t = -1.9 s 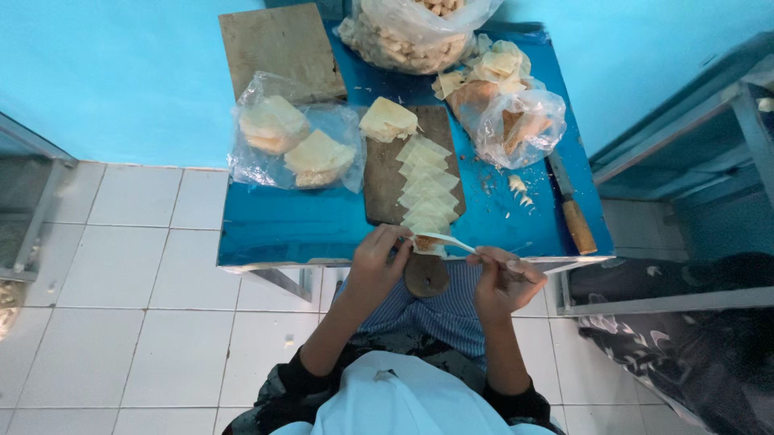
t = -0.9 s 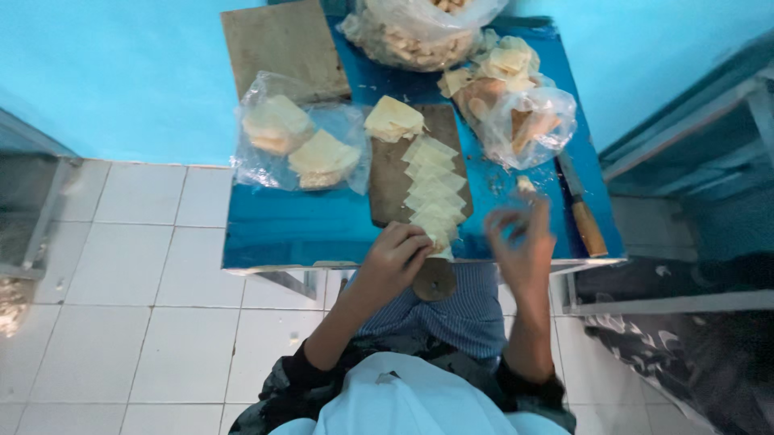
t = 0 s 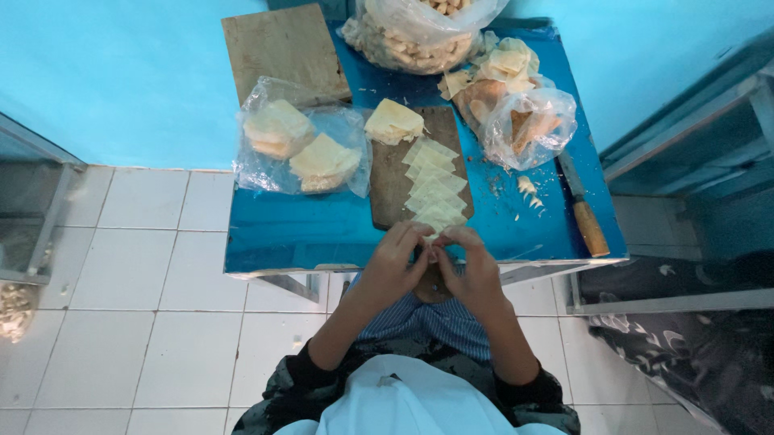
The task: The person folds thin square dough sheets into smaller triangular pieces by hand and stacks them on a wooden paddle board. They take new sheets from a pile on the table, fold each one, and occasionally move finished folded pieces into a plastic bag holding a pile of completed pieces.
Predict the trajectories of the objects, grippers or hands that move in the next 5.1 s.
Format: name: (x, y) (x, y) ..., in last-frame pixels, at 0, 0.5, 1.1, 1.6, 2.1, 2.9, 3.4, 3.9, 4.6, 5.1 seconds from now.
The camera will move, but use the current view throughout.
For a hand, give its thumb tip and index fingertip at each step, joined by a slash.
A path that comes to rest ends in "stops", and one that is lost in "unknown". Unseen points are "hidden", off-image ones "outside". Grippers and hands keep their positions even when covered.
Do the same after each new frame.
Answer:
thin square dough sheet: (433, 245) (436, 251) (434, 249) (433, 245) (434, 244) (435, 242) (435, 240) (437, 238) (436, 230) (443, 231)
left hand: (428, 252)/(428, 234) (429, 262)/(427, 249) (425, 260)/(425, 246) (426, 246)/(428, 239) (428, 249)/(429, 234) (429, 242)/(427, 237) (428, 244)/(429, 233) (431, 238)/(428, 233) (426, 227)/(430, 205) (447, 232)/(439, 192)
right hand: (439, 250)/(452, 234) (443, 256)/(459, 235) (440, 251)/(459, 232) (441, 246)/(451, 227) (441, 245)/(448, 223) (443, 250)/(450, 227) (440, 245)/(445, 218) (446, 251)/(448, 233) (448, 221)/(467, 199) (455, 237)/(477, 194)

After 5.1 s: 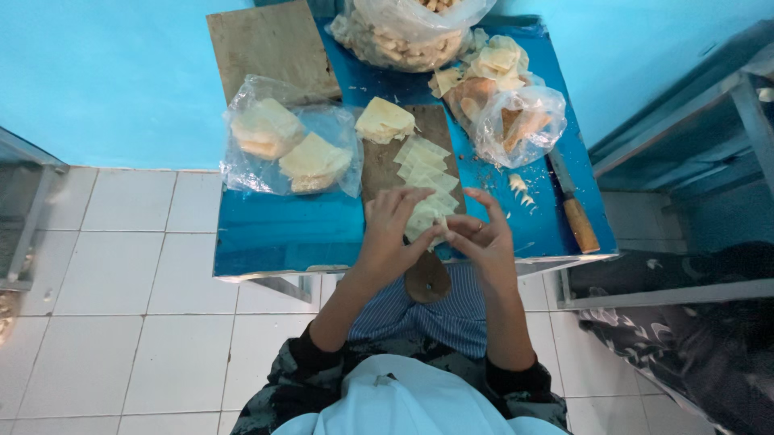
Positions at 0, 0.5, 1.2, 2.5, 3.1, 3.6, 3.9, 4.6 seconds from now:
thin square dough sheet: (435, 230) (430, 238) (430, 244) (430, 244) outside hidden hidden hidden
left hand: (439, 230)/(431, 190) (433, 246)/(435, 232) (434, 253)/(432, 239) (426, 252)/(425, 235) (412, 230)/(408, 211) (406, 225)/(404, 211) stops
right hand: (447, 235)/(468, 192) (443, 248)/(479, 203) (445, 251)/(467, 226) (442, 256)/(482, 220) (514, 37)/outside (519, 137)/(535, 116) (497, 138)/(508, 119) (510, 113)/(527, 101)

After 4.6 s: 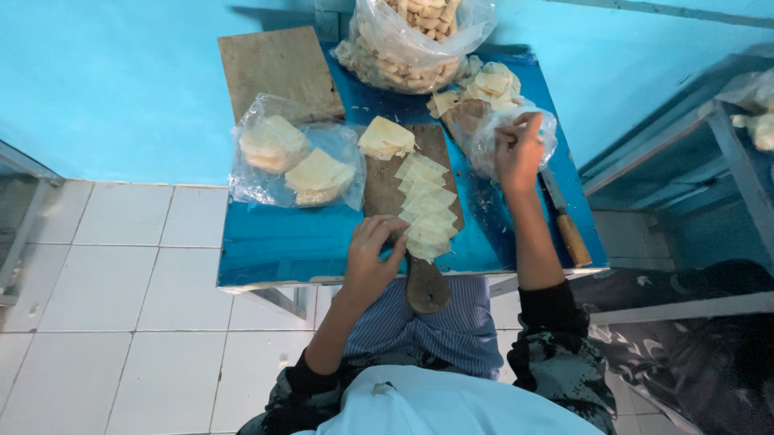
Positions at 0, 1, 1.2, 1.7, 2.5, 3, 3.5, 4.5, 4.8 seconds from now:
white plastic spoon: hidden (524, 140) (512, 150) (531, 154) (437, 244) (436, 249) (532, 157) (523, 143) (523, 143)
left hand: (405, 239)/(404, 225) (407, 243)/(395, 223) (411, 250)/(397, 231) (410, 247)/(402, 236) (409, 241)/(401, 225) (410, 241)/(401, 223) (413, 242)/(413, 228) (418, 249)/(419, 228) (415, 250)/(419, 228)
right hand: (503, 134)/(519, 122) (523, 143)/(544, 133) (515, 147)/(541, 136) (560, 159)/(590, 154) (470, 261)/(491, 262) (472, 268)/(482, 269) (538, 169)/(566, 149) (426, 252)/(447, 229) (440, 264)/(439, 244)

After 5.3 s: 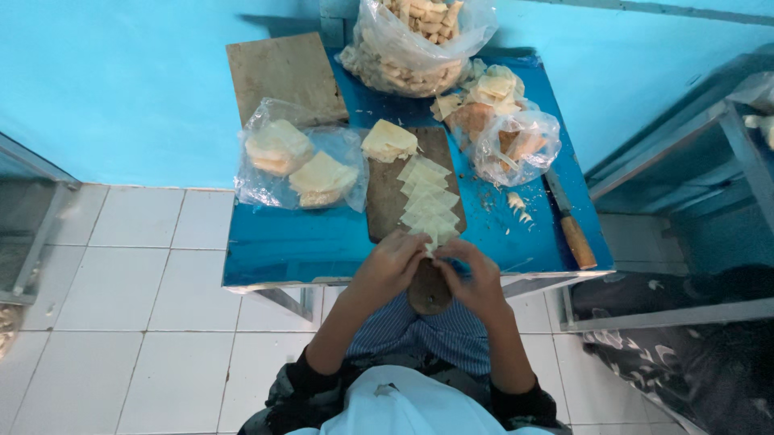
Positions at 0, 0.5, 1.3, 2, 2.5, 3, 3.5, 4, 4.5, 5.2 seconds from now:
thin square dough sheet: (429, 251) (428, 249) (431, 245) (429, 241) (429, 235) (431, 228) (436, 230) (433, 230) (429, 242) hidden
left hand: (420, 256)/(426, 240) (422, 252)/(420, 250) (422, 243)/(419, 240) (420, 245)/(419, 236) (418, 238)/(420, 231) (420, 232)/(422, 208) (434, 236)/(435, 206) (432, 239)/(430, 222) (431, 248)/(427, 233) (415, 232)/(413, 213)
right hand: (439, 262)/(449, 247) (436, 256)/(443, 231) (438, 250)/(444, 227) (437, 246)/(436, 221) (438, 248)/(438, 225) (441, 222)/(453, 201) (447, 235)/(469, 196) (439, 246)/(476, 206) (437, 253)/(455, 242) (532, 132)/(547, 114)

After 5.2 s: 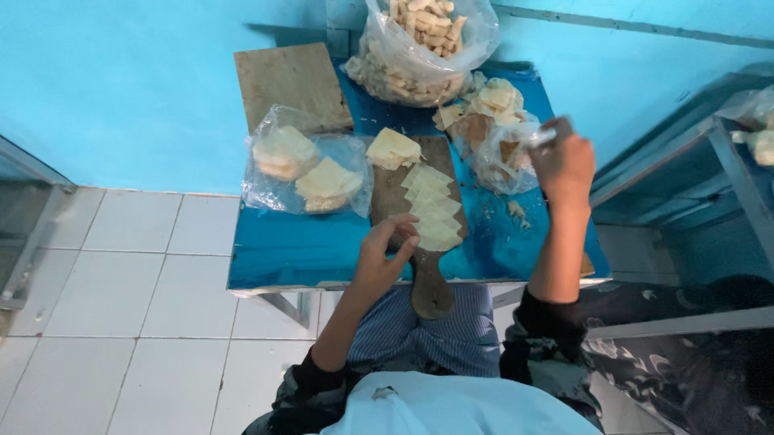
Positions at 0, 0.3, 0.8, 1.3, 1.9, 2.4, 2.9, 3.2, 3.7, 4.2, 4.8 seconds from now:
white plastic spoon: (527, 141) (516, 155) (518, 155) (520, 161) (527, 161) (463, 222) (446, 234) (445, 237) (485, 213) (527, 178) (527, 178)
left hand: (416, 239)/(415, 220) (417, 241)/(415, 222) (415, 241)/(414, 223) (414, 241)/(414, 222) (414, 241)/(413, 225) (410, 251)/(404, 237) (415, 241)/(411, 234) (418, 237)/(413, 229) (418, 237)/(417, 224) (422, 240)/(428, 223) (429, 247)/(428, 240)
right hand: (531, 143)/(545, 126) (508, 166)/(519, 150) (529, 161)/(534, 144) (552, 160)/(570, 146) (564, 162)/(582, 152) (501, 218)/(519, 207) (480, 244)/(498, 237) (480, 248)/(489, 248) (514, 229)/(530, 227) (473, 235)/(493, 219) (443, 245)/(462, 228)

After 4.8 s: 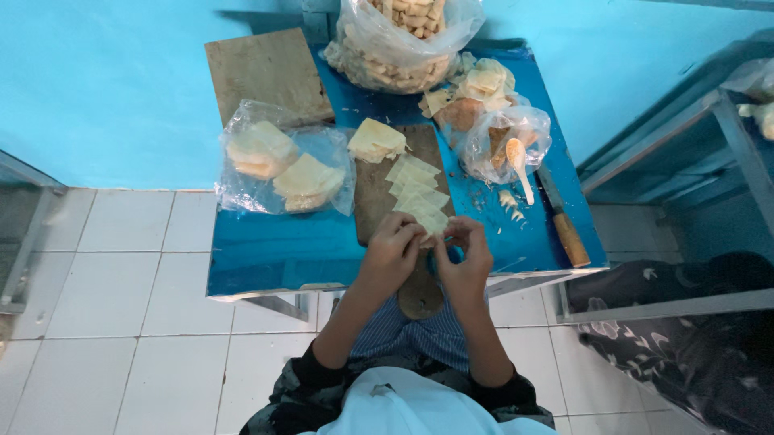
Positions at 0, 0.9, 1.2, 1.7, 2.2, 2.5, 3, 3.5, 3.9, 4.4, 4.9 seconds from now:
thin square dough sheet: (431, 238) (429, 237) (428, 237) (426, 229) (424, 230) (424, 229) (425, 229) (424, 226) (424, 226) (420, 224) (421, 214)
left hand: (421, 239)/(420, 233) (424, 252)/(418, 236) (421, 241)/(420, 233) (414, 233)/(420, 224) (415, 231)/(417, 224) (414, 234)/(417, 225) (412, 229)/(415, 223) (414, 227)/(415, 216) (413, 227)/(411, 216) (409, 218)/(407, 215) (408, 215)/(404, 191)
right hand: (435, 236)/(454, 219) (439, 239)/(448, 215) (435, 245)/(443, 220) (431, 230)/(433, 195) (428, 231)/(432, 202) (432, 229)/(430, 201) (434, 226)/(425, 189) (434, 227)/(425, 195) (428, 221)/(418, 192) (431, 228)/(426, 201) (435, 196)/(450, 170)

